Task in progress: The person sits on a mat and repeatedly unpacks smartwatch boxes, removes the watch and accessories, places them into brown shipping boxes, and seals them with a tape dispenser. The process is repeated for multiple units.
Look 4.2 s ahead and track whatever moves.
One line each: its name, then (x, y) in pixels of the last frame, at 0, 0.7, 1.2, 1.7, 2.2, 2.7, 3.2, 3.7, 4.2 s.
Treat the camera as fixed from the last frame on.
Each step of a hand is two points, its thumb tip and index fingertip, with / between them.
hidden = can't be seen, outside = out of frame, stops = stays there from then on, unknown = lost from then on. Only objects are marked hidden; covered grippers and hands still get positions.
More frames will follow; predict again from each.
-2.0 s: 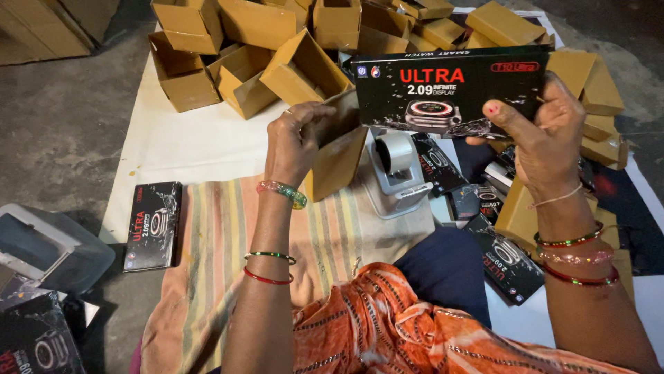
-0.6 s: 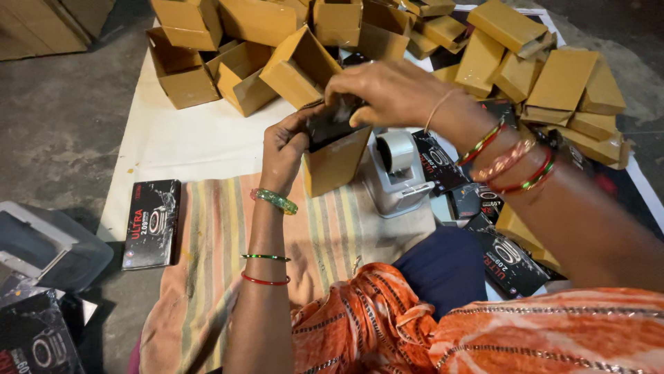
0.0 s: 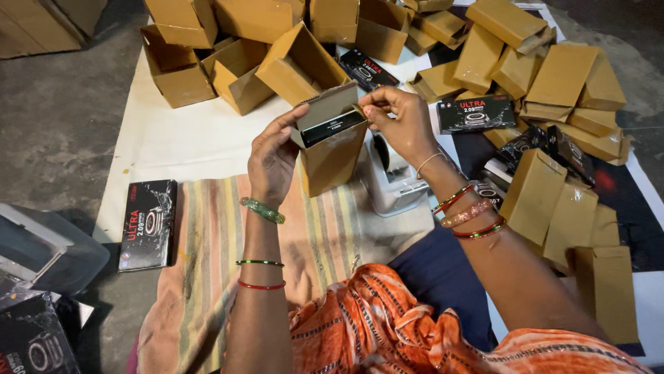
brown shipping box: (333, 152) (332, 153) (334, 154) (335, 157) (336, 154) (336, 155) (333, 156) (333, 157) (319, 179)
left hand: (283, 131)/(303, 109) (305, 136)/(314, 122) (311, 148)/(311, 134) (336, 142)/(311, 131) (334, 139)/(331, 116) (332, 139)/(324, 119) (324, 140)/(322, 114) (320, 139)/(292, 116) (285, 184)/(285, 199)
right hand: (364, 108)/(362, 101) (367, 123)/(355, 110) (359, 135)/(350, 119) (344, 135)/(353, 121) (354, 128)/(349, 112) (359, 126)/(356, 119) (351, 130)/(353, 120) (358, 135)/(351, 125) (307, 220)/(300, 209)

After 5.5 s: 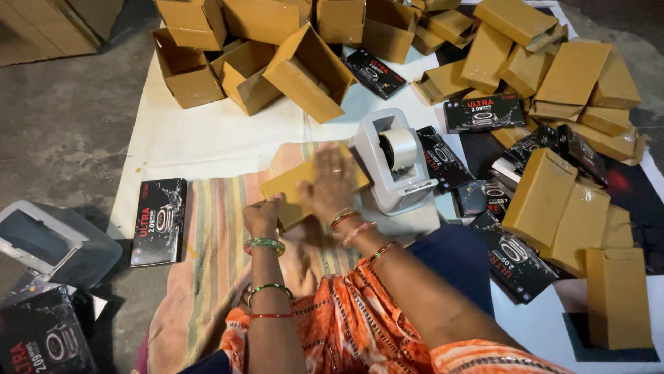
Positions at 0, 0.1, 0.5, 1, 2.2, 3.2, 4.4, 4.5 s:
brown shipping box: (311, 186) (314, 181) (309, 188) (306, 203) (579, 191) (599, 206) stops
black smartwatch box: (443, 159) (443, 159) (443, 159) (443, 159) (443, 159) (470, 95) (320, 177) (317, 178)
left hand: (277, 196)/(276, 212) (271, 195)/(275, 207) (278, 194)/(274, 210) (272, 197)/(268, 202) (313, 183)/(305, 174) (314, 187)/(307, 178) (309, 197)/(280, 184) (307, 198)/(276, 187)
right hand: (300, 185)/(321, 153) (278, 196)/(284, 164) (297, 181)/(294, 155) (298, 188)/(316, 173) (587, 237)/(605, 238) (459, 129)/(480, 109) (323, 210)/(337, 178) (323, 210)/(336, 178)

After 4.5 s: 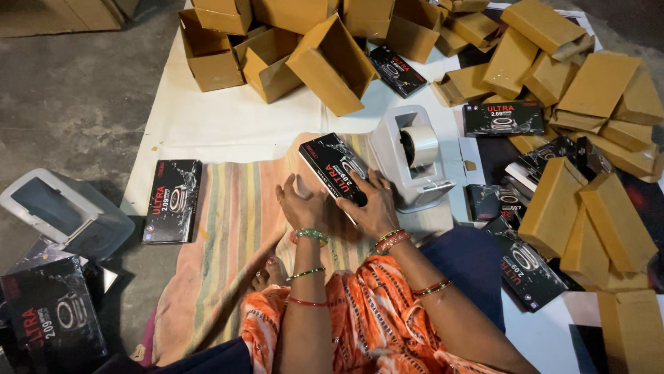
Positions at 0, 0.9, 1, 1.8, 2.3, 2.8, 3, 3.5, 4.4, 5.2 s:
black smartwatch box: (336, 170) (355, 160) (354, 156) (331, 177) stops
white plastic tray: hidden (321, 193) (307, 194) (340, 181) (355, 173) (345, 154) (363, 131) (350, 172) (351, 177) (351, 177)
smartwatch body: hidden (294, 169) (278, 169) (308, 158) (329, 145) (334, 149) (335, 151) (288, 161) (325, 168) (281, 167)
white charging cable: hidden hidden hidden (340, 199) (344, 189) (347, 179) (349, 176) (307, 190) (341, 204) (354, 181)
black ribbed watch strap: hidden hidden hidden hidden hidden hidden (324, 183) (282, 207) (314, 213) (282, 211)
black ribbed watch strap: hidden (329, 191) (316, 191) (349, 176) (362, 167) hidden hidden hidden hidden hidden
white paper leaflet: hidden hidden hidden hidden hidden hidden (345, 189) (308, 208) (334, 217) (302, 207)
left hand: (323, 190)/(293, 176) (298, 188)/(291, 186) (284, 189)/(278, 188) (315, 177)/(314, 174) (326, 150)/(314, 140) (317, 155)/(331, 143) (307, 159)/(321, 140) (256, 180)/(267, 151) (306, 185)/(308, 153) (266, 186)/(263, 155)
right hand: (340, 202)/(355, 172) (367, 181)/(370, 160) (375, 182)/(374, 152) (393, 191)/(383, 182) (381, 188)/(385, 169) (346, 198)/(336, 181) (384, 164)/(377, 141) (386, 187)/(387, 170) (349, 214)/(353, 203) (367, 194)/(371, 190)

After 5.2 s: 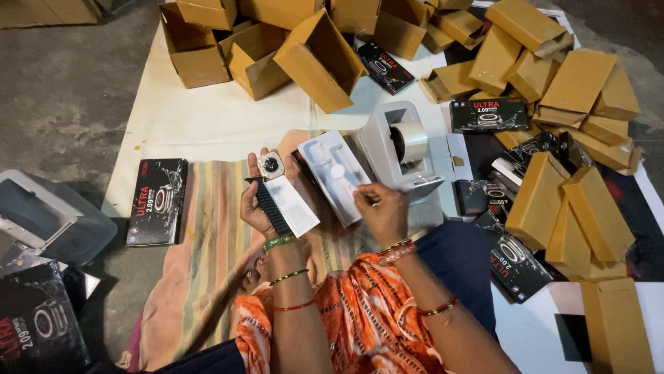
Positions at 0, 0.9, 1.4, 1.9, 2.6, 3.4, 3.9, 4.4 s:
smartwatch body: (270, 165) (300, 164) (290, 166) (294, 163) (294, 163) (291, 164) (289, 164) (295, 165)
black ribbed watch strap: (272, 210) (290, 201) (349, 157) (352, 173) (352, 173) hidden hidden hidden
black ribbed watch strap: hidden hidden (275, 191) (279, 190) (285, 186) (312, 176) (350, 171) (346, 163)
white paper leaflet: (292, 206) (306, 197) (304, 205) (308, 206) (310, 222) (321, 209) (302, 198) (304, 200)
left hand: (255, 185)/(251, 154) (252, 182)/(279, 150) (246, 181)/(270, 154) (247, 180)/(275, 150) (272, 171)/(281, 151) (293, 169)/(304, 155) (265, 170)/(281, 153) (269, 171)/(282, 158)
right hand: (357, 192)/(361, 188) (289, 236)/(301, 209) (365, 181)/(364, 166) (368, 186)/(368, 177) (283, 210)/(297, 194) (314, 169)/(316, 170) (357, 169)/(363, 164) (351, 163)/(355, 161)

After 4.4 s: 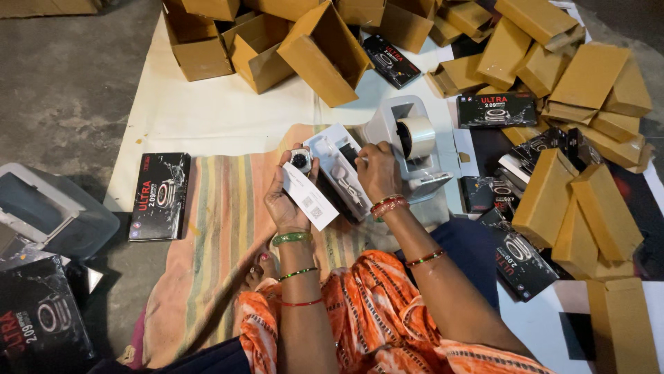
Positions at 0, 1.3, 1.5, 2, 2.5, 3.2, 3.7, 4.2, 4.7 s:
black smartwatch box: (332, 187) (332, 187) (332, 187) (332, 187) (332, 187) (332, 187) (332, 187) (332, 187) (341, 171)
white plastic tray: (344, 171) (344, 171) (344, 171) (344, 171) (344, 171) (344, 171) (345, 170) (337, 186) (286, 178)
smartwatch body: (300, 160) (354, 145) (344, 140) (321, 148) (316, 149) (320, 149) (320, 149) (313, 155) (254, 153)
black ribbed watch strap: (353, 159) (356, 172) (356, 172) (356, 172) (356, 172) (356, 172) (356, 172) (356, 185) (309, 172)
white paper leaflet: (309, 196) (301, 195) (305, 197) (307, 194) (307, 193) (375, 139) (346, 168) (338, 186) (288, 179)
left hand: (274, 166)/(287, 153) (265, 169)/(276, 154) (270, 171)/(284, 158) (273, 169)/(287, 157) (272, 166)/(286, 153) (294, 165)/(299, 166) (330, 175)/(315, 182) (317, 181)/(305, 183) (265, 180)/(252, 173)
right hand: (357, 159)/(361, 156) (360, 146)/(358, 138) (345, 147)/(349, 126) (322, 140)/(314, 137) (321, 152)/(316, 145) (387, 157)/(394, 151) (349, 189)/(354, 183) (385, 197)/(387, 182) (345, 213)/(363, 172)

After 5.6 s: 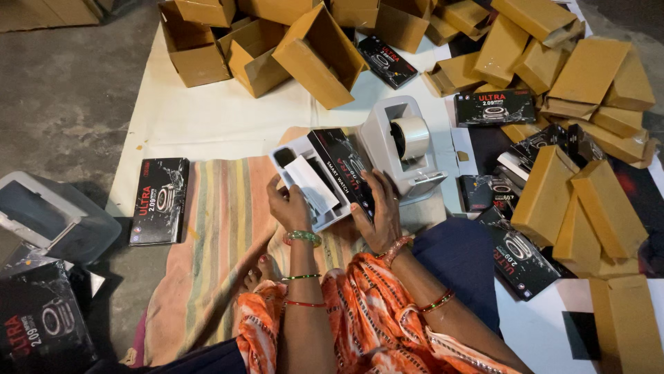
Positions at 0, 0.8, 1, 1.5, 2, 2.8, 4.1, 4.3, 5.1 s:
black smartwatch box: (344, 169) (335, 177) (333, 175) (332, 175) (331, 174) (332, 177) (337, 170) (337, 166) (249, 152)
brown shipping box: (453, 75) (453, 75) (453, 75) (453, 75) (453, 75) (453, 75) (453, 75) (460, 66) (344, 43)
left hand: (293, 188)/(280, 177) (294, 160)/(286, 154) (296, 155)/(285, 154) (294, 157)/(282, 153) (290, 165)/(275, 151) (295, 163)/(281, 156) (325, 166)/(321, 172) (323, 165)/(320, 170) (236, 159)/(245, 161)
right hand: (354, 206)/(367, 172) (340, 215)/(347, 179) (341, 219)/(343, 181) (341, 219)/(336, 186) (337, 220)/(339, 183) (337, 227)/(333, 190) (429, 94)/(435, 81) (429, 96)/(438, 91) (427, 91)/(428, 87)

